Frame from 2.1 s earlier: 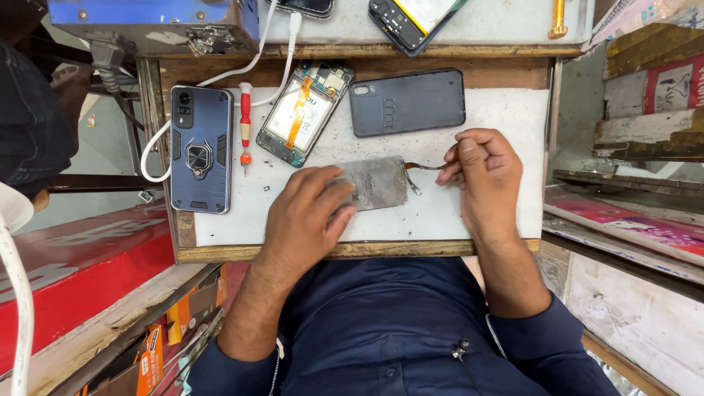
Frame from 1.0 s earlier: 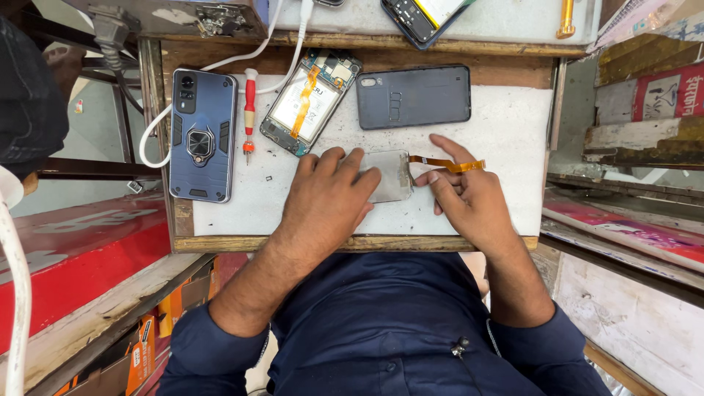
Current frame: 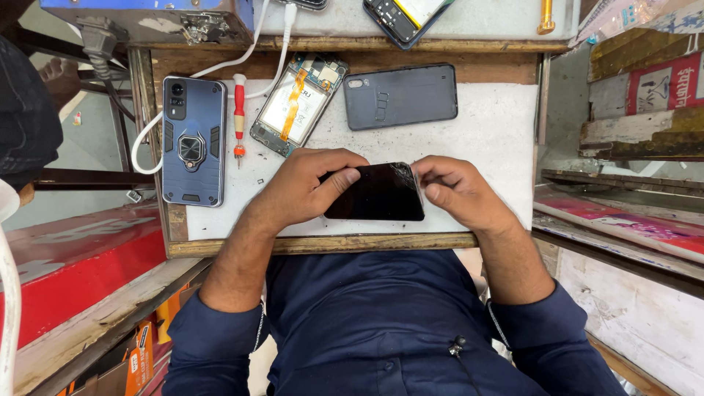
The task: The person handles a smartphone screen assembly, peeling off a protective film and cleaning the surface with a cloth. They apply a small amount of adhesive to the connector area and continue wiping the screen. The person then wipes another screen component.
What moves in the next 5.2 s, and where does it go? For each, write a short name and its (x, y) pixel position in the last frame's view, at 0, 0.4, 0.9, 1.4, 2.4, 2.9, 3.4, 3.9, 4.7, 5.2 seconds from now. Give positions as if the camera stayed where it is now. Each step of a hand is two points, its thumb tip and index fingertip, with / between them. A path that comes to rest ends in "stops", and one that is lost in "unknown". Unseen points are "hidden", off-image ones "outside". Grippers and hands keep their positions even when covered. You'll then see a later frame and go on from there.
display panel with flex cable: (372, 192) (368, 175) (365, 172) (369, 172) (367, 152) (345, 140) (362, 151) (366, 160) (385, 174) (393, 168)
cracked black screen glass: (372, 192) (370, 181) (367, 179) (371, 179) hidden hidden hidden hidden hidden hidden
left hand: (358, 176)/(368, 168) (358, 157)/(367, 148) (356, 153)/(363, 144) (359, 153)/(366, 146) (344, 159)/(344, 147) (333, 163)/(335, 148) (343, 165)/(336, 127) (321, 163)/(319, 140) (364, 208)/(349, 150) (393, 202)/(378, 146)
right hand: (428, 186)/(406, 175) (424, 164)/(420, 166) (417, 161)/(417, 164) (421, 162)/(423, 165) (412, 162)/(414, 138) (420, 158)/(393, 124) (408, 160)/(410, 132) (404, 155)/(399, 132) (463, 158)/(475, 128) (428, 174)/(445, 135)

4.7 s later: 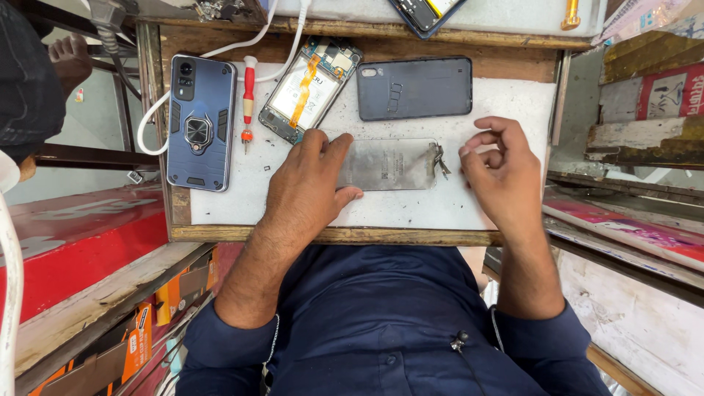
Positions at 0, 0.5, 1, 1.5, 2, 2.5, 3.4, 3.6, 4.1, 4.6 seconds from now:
display panel with flex cable: (382, 165) (390, 159) (394, 159) (407, 160) (407, 163) (413, 153) (408, 162) (412, 167) (415, 182) (417, 182)
left hand: (359, 199)/(347, 138) (388, 193)/(375, 135) outside (381, 176)/(378, 135) (384, 187)/(368, 136) (395, 173)/(376, 125) (382, 173)/(382, 154) (380, 173)/(386, 159) (380, 207)/(388, 186) (362, 164)/(354, 134)
right hand: (462, 152)/(476, 121) (426, 166)/(445, 128) (457, 155)/(454, 135) (470, 155)/(473, 141) (459, 171)/(466, 141) (459, 161)/(465, 128) (463, 169)/(471, 156) (468, 170)/(474, 159) (492, 190)/(491, 186) (500, 153)/(491, 138)

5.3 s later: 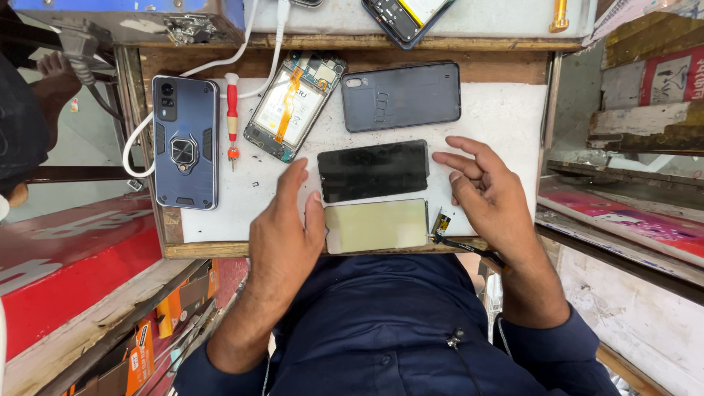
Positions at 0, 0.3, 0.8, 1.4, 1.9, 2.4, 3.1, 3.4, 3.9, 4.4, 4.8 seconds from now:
display panel with flex cable: (376, 225) (376, 225) (372, 223) (368, 228) (373, 208) (376, 206) stops
cracked black screen glass: (373, 171) (376, 155) (372, 154) (372, 154) (372, 154) (372, 154) (372, 154) (372, 154) (372, 154) (373, 156) (358, 156)
left hand: (315, 195)/(299, 158) (320, 186)/(311, 151) (335, 264)/(338, 202) (330, 268)/(338, 212) (338, 250)/(339, 194) (345, 246)/(338, 200) (351, 242)/(342, 202) (348, 241)/(339, 202) (335, 193)/(324, 155) (344, 188)/(343, 133) (320, 181)/(321, 162)
right hand: (456, 178)/(450, 143) (453, 166)/(448, 129) (456, 223)/(453, 184) (447, 224)/(437, 195) (440, 196)/(443, 167) (446, 198)/(448, 175) (438, 204)/(440, 192) (438, 206)/(442, 196) (434, 207)/(436, 187) (437, 209)/(435, 188) (443, 208)/(439, 190)

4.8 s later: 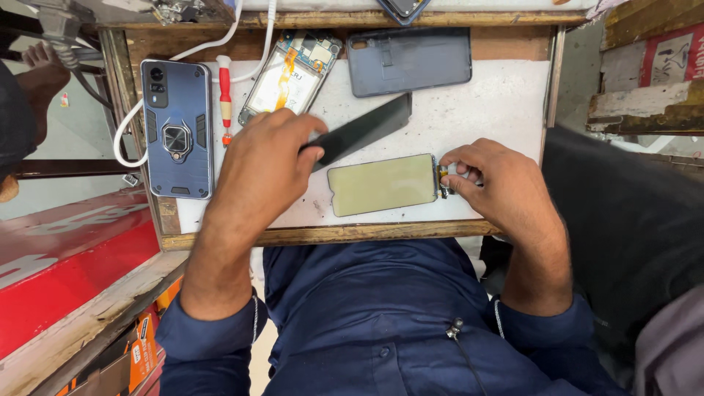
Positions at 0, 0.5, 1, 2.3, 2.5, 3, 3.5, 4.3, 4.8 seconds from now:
display panel with flex cable: (382, 184) (389, 194) (402, 193) hidden hidden hidden hidden hidden hidden
cracked black screen glass: (359, 132) (367, 163) (376, 170) (397, 183) (398, 183) (406, 184) (407, 184) (386, 178) (392, 178)
left hand: (320, 151)/(320, 131) (341, 200)/(337, 177) (363, 207)/(367, 157) (386, 216)/(391, 178) (384, 215)/(390, 177) (383, 209)/(392, 179) (392, 206)/(402, 156) (370, 219)/(381, 179) (369, 222)/(375, 181)
right hand: (449, 180)/(444, 161) (447, 179)/(444, 158) (453, 176)/(451, 159) (455, 178)/(454, 159) (458, 179)/(454, 157) (438, 210)/(431, 155) (437, 211)/(427, 155) (447, 203)/(453, 150) (448, 193)/(445, 156)

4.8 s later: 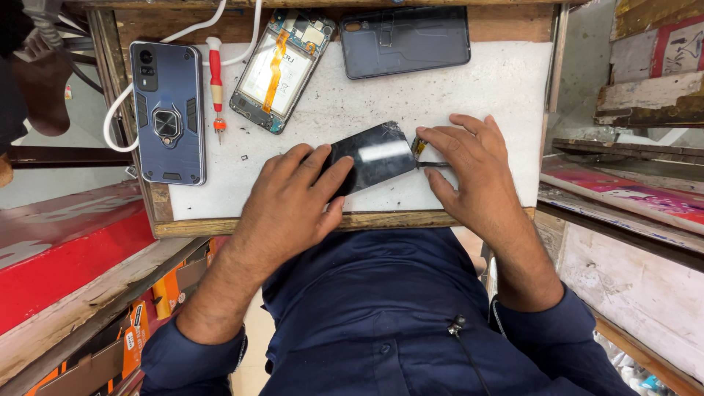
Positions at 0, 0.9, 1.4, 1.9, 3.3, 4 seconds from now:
cracked black screen glass: (368, 158) (341, 153) (344, 156) (350, 153) (196, 155) (196, 155)
left hand: (341, 203)/(346, 159) (329, 201)/(330, 156) (333, 200)/(319, 141) (339, 196)/(319, 147) (336, 180)/(324, 153) (342, 186)/(329, 160)
right hand: (426, 173)/(419, 132) (414, 153)/(416, 123) (415, 152)/(415, 124) (419, 148)/(416, 122) (398, 130)/(396, 120) (407, 139)/(408, 130)

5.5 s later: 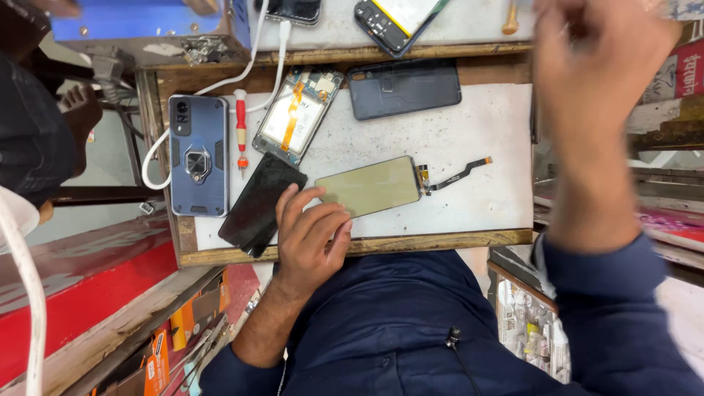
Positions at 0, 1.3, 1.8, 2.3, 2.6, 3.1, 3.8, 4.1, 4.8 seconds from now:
display panel with flex cable: (368, 188) (376, 184) (376, 184) (381, 187) (389, 181) (389, 181) (389, 181) (391, 174) (402, 171)
glue tube with white nozzle: hidden (299, 189) (297, 200) (307, 185) (304, 177) (339, 212) (343, 187) (406, 182) (445, 178)
left hand: (348, 221)/(347, 216) (306, 195)/(301, 181) (284, 197)/(301, 190) (288, 192)/(298, 176) (302, 194)/(306, 164) (341, 223)/(336, 198) (348, 189)/(342, 169) (397, 188)/(408, 164) (433, 181)/(444, 163)
right hand: outside (447, 202)/(438, 196) (465, 171)/(467, 166) (437, 178)/(444, 168) (449, 180)/(438, 171) outside (490, 172)/(472, 165) (450, 182)/(461, 163) (465, 176)/(472, 173)

